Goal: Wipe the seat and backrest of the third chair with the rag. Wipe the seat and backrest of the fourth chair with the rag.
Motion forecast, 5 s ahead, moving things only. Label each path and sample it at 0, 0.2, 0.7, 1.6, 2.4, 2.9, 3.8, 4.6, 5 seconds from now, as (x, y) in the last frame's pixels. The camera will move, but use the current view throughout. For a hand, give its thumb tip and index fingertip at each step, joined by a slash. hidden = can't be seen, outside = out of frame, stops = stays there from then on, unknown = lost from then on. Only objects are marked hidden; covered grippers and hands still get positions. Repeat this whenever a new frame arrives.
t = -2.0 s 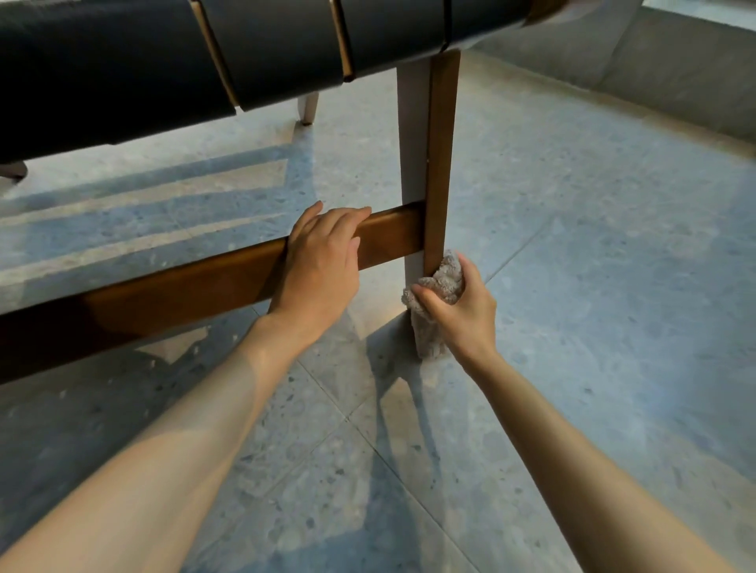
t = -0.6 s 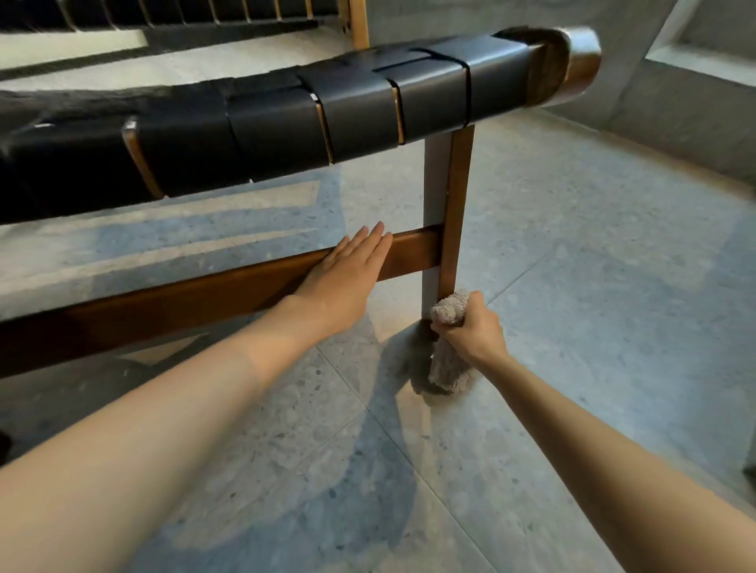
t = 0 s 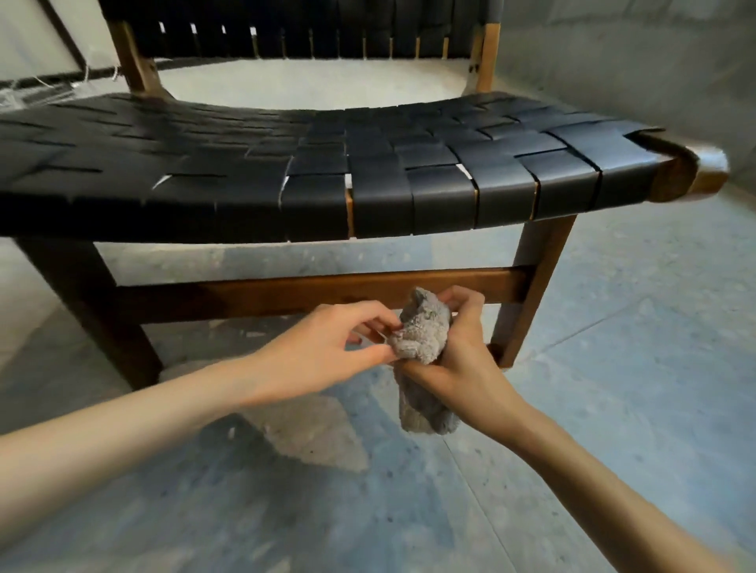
gray fluffy rag: (423, 353) (358, 368) (275, 350) hidden hidden outside outside outside outside
left hand: (402, 351)/(415, 330) (346, 364)/(350, 357) (243, 346)/(261, 339) unknown
right hand: (387, 353)/(423, 297) (325, 373)/(356, 317) (263, 357)/(256, 294) unknown

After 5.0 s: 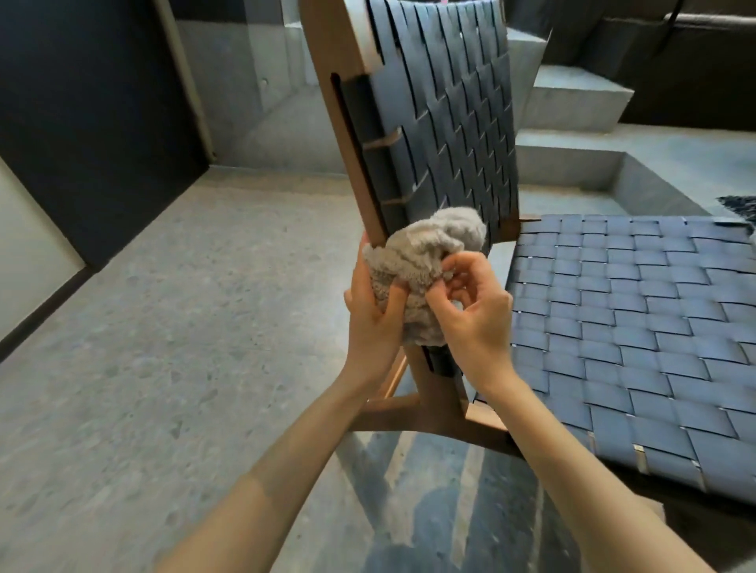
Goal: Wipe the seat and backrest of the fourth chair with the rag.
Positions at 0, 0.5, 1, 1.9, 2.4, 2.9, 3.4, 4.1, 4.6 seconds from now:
gray fluffy rag: (421, 267) (440, 344) (443, 426) (417, 426) (367, 430) (393, 430) (487, 440) (714, 499) outside
left hand: (408, 271)/(373, 232) (432, 357)/(407, 327) (416, 421)/(407, 406) (416, 404)/(413, 378) (359, 422)/(369, 394) (395, 422)/(385, 402) (488, 447)/(484, 407) (715, 509)/(744, 469) outside
right hand: (429, 277)/(438, 266) (453, 353)/(462, 351) (462, 456)/(470, 455) (437, 428)/(457, 438) (375, 427)/(377, 429) (418, 428)/(420, 432) (536, 453)/(551, 463) outside outside

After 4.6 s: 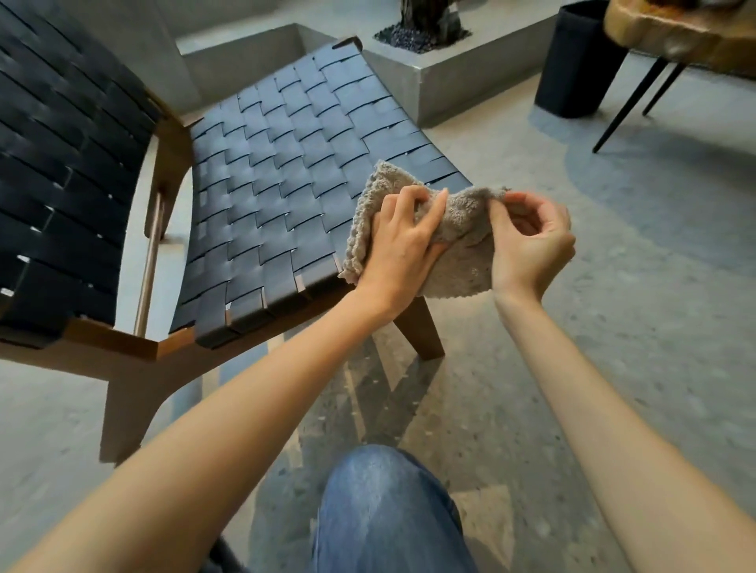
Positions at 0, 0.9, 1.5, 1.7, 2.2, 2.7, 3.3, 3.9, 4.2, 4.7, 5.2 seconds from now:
gray fluffy rag: (428, 232) (388, 284) (400, 296) (404, 295) (418, 340) (421, 340) (401, 300) (422, 359) (432, 383) (320, 211) hidden
left hand: (445, 236)/(440, 188) (361, 324)/(380, 282) (390, 307)/(392, 298) (386, 300)/(384, 288) (405, 331)/(415, 333) (417, 339)/(413, 334) (385, 295)/(383, 292) (408, 337)/(404, 339) (421, 359)/(404, 359) (294, 196)/(275, 219) unknown
right hand: (497, 198)/(505, 196) (414, 281)/(450, 240) (401, 288)/(411, 259) (409, 291)/(418, 261) (430, 338)/(426, 305) (434, 342)/(432, 311) (414, 292)/(420, 266) (432, 343)/(427, 329) (441, 364)/(440, 354) (383, 170)/(373, 119) unknown

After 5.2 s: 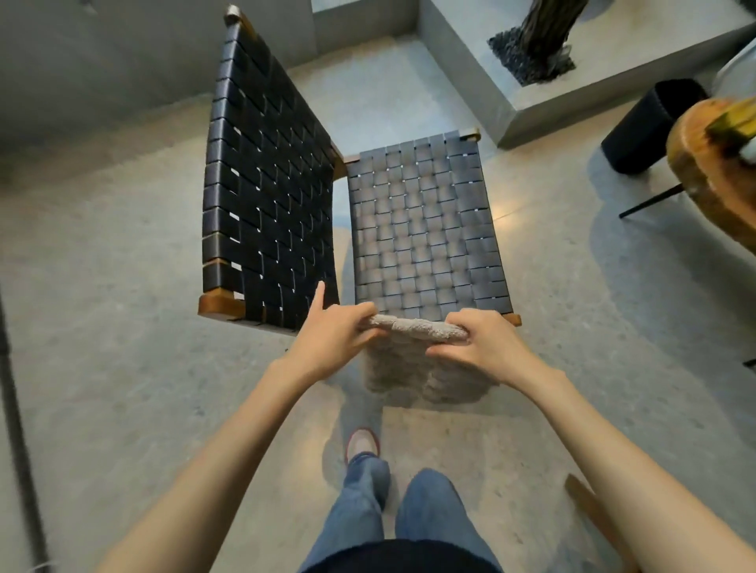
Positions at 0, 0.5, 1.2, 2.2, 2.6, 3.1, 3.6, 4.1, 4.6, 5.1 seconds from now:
gray fluffy rag: (419, 354) (352, 263) (252, 231) (277, 267) (279, 265) (327, 294) (252, 253) (329, 295) (293, 271) (276, 236)
left hand: (381, 327)/(364, 329) (328, 236)/(335, 260) (202, 202)/(202, 185) (236, 215)/(221, 180) (232, 216)/(219, 181) (232, 216)/(220, 181) (228, 210)/(220, 182) (238, 215)/(226, 182) (232, 209)/(223, 183) (236, 191)/(221, 159)
right hand: (424, 352)/(455, 346) (368, 252)/(377, 264) (259, 244)/(256, 201) (267, 259)/(278, 247) (272, 265)/(279, 243) (320, 285)/(335, 287) (237, 260)/(247, 229) (326, 288)/(333, 292) (292, 267)/(297, 260) (268, 235)/(281, 213)

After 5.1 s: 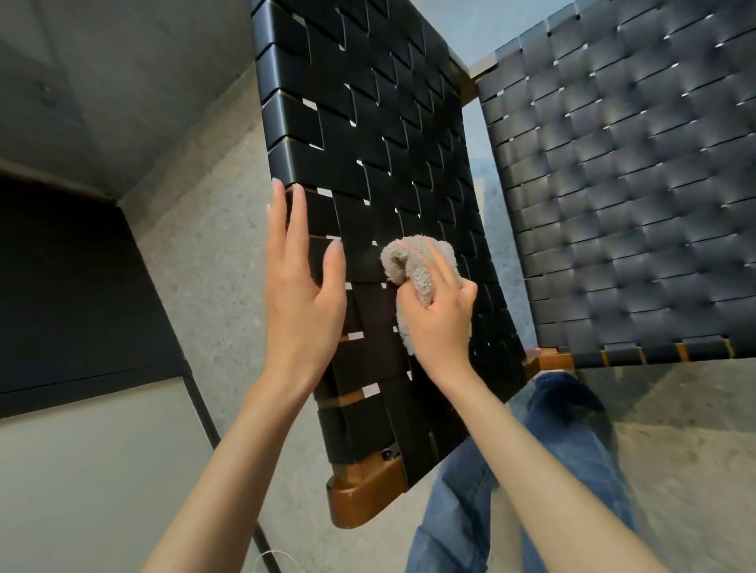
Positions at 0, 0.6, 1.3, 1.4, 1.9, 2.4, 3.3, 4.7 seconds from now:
gray fluffy rag: (417, 281) (490, 282) (396, 224) (430, 236) (486, 245) (341, 176) (473, 204) (451, 159)
left hand: (335, 239)/(294, 182) (341, 230)/(289, 161) (286, 171)/(260, 132) (308, 166)/(272, 116) (315, 173)/(274, 114) (292, 165)/(272, 122) (300, 112)/(263, 50) (291, 32)/outside
right hand: (402, 282)/(417, 239) (491, 276)/(488, 277) (384, 228)/(392, 185) (419, 235)/(422, 208) (481, 233)/(485, 240) (339, 180)/(324, 124) (471, 190)/(478, 192) (457, 152)/(459, 160)

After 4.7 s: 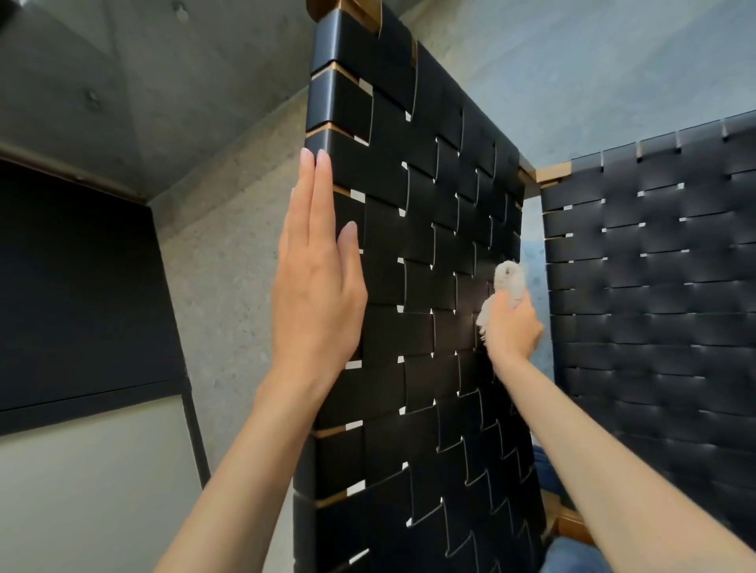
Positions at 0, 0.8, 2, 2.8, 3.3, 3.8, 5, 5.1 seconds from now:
gray fluffy rag: (503, 295) (465, 214) (409, 98) (443, 146) (493, 156) (498, 212) outside outside
left hand: (347, 226)/(318, 153) (367, 157)/(327, 69) (342, 150)/(326, 78) (347, 172)/(349, 92) (440, 190)/(448, 126) (441, 231)/(450, 175) outside outside
right hand: (512, 295)/(511, 294) (448, 218)/(475, 173) (394, 98)/(414, 45) (435, 148)/(443, 94) (494, 151)/(511, 130) (503, 208)/(505, 196) outside/(467, 525) outside/(479, 557)

